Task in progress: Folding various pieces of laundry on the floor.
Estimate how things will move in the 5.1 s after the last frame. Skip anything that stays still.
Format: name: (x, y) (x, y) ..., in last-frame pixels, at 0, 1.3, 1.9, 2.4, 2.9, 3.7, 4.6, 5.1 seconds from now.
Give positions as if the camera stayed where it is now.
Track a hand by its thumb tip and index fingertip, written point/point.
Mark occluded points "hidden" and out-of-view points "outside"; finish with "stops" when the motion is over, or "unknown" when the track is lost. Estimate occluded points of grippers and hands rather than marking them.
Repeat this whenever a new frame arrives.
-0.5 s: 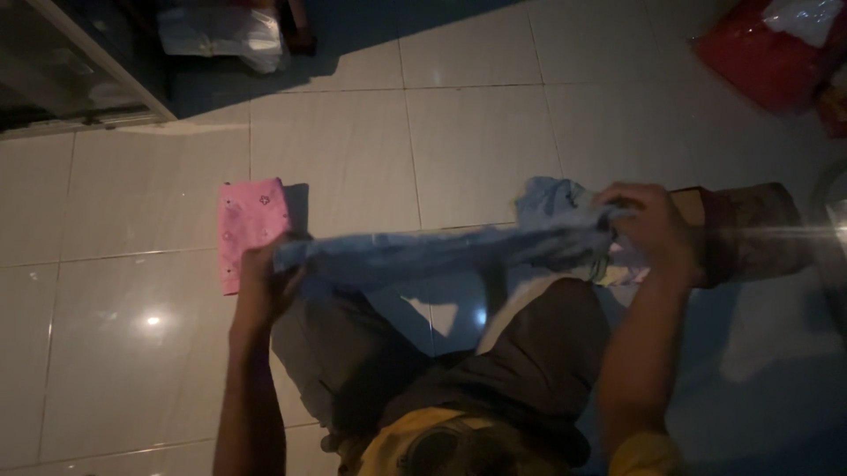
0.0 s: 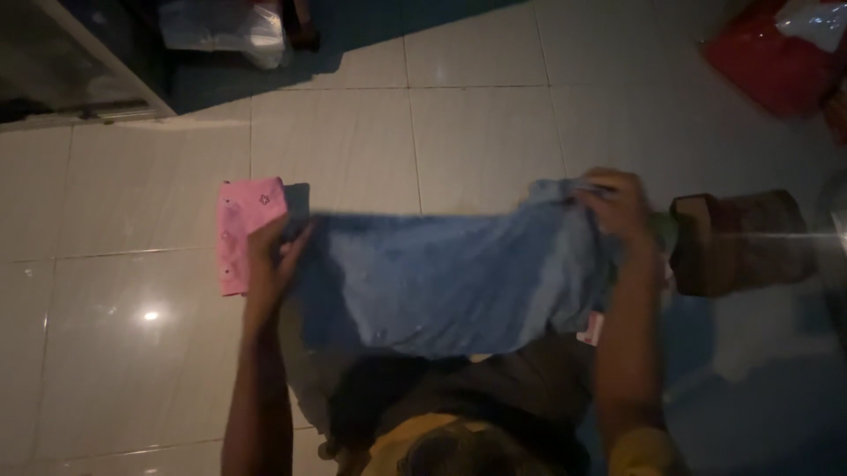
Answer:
blue patterned T-shirt: (443, 280) (421, 239) (416, 241) (416, 238) (416, 238) (421, 242) (417, 238) (415, 246)
left hand: (306, 237)/(303, 228) (373, 263)/(370, 234) (368, 270)/(356, 255) (356, 266)/(359, 239) (345, 273)/(350, 243) (334, 280)/(330, 288) (320, 268)/(323, 266) (317, 281)/(324, 276)
right hand: (576, 193)/(580, 183) (469, 259)/(479, 232) (452, 265)/(470, 233) (453, 273)/(477, 235) (444, 288)/(457, 251) (488, 302)/(522, 274) (522, 266)/(525, 260) (516, 277)/(522, 260)

